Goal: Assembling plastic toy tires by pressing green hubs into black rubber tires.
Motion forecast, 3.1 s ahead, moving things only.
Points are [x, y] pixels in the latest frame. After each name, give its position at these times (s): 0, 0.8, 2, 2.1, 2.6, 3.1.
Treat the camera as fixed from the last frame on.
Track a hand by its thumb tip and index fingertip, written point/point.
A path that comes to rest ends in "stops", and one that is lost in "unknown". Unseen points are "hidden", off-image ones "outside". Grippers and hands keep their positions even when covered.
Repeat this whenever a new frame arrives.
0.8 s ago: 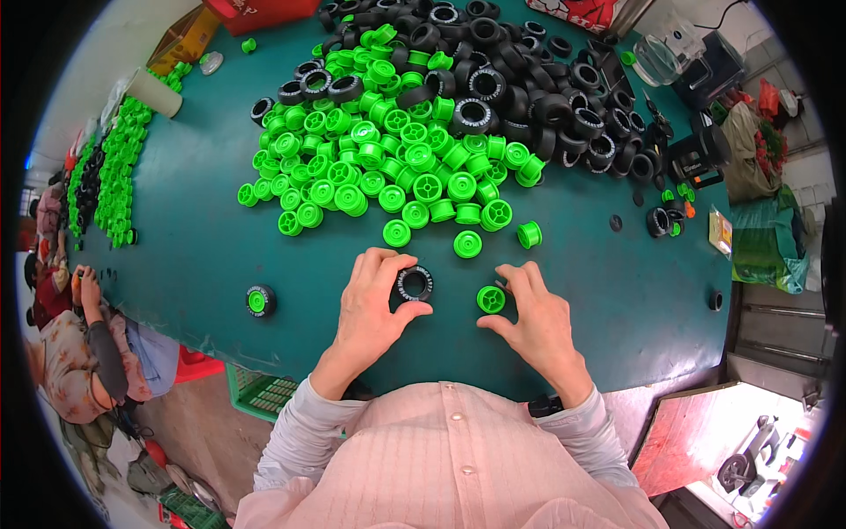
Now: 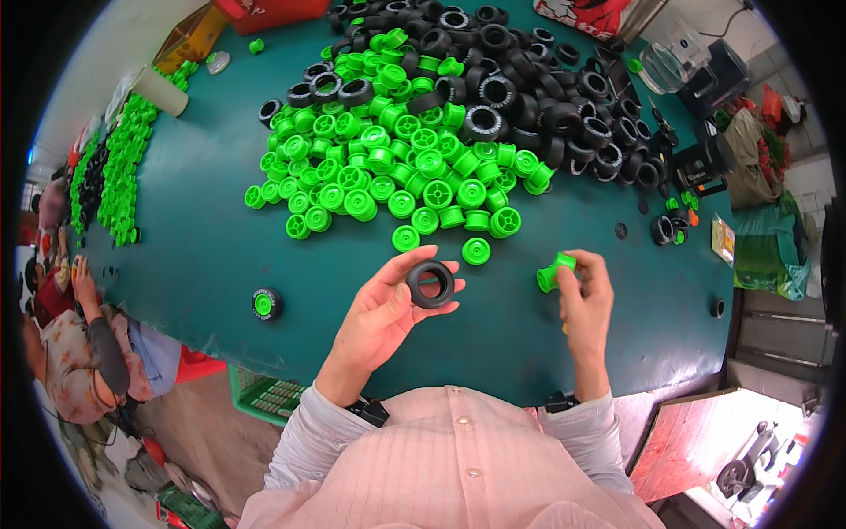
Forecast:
green plastic hub: [562, 264] [471, 274] [452, 294] [449, 297] [439, 286] [438, 278]
green plastic hub: [546, 279] [511, 266] stops
small screwdriver-like pry tool: hidden [511, 301] [490, 289] [487, 286] [474, 290] hidden
left hand: [407, 287]/[433, 248] [413, 286]/[436, 250] [455, 291]/[462, 270] [453, 289]/[459, 268] [439, 280]/[449, 262] [430, 271]/[444, 246]
right hand: [560, 270]/[568, 257] [470, 295]/[481, 261] [447, 305]/[469, 258] [445, 301]/[464, 255] [430, 297]/[451, 262] [430, 294]/[454, 244]

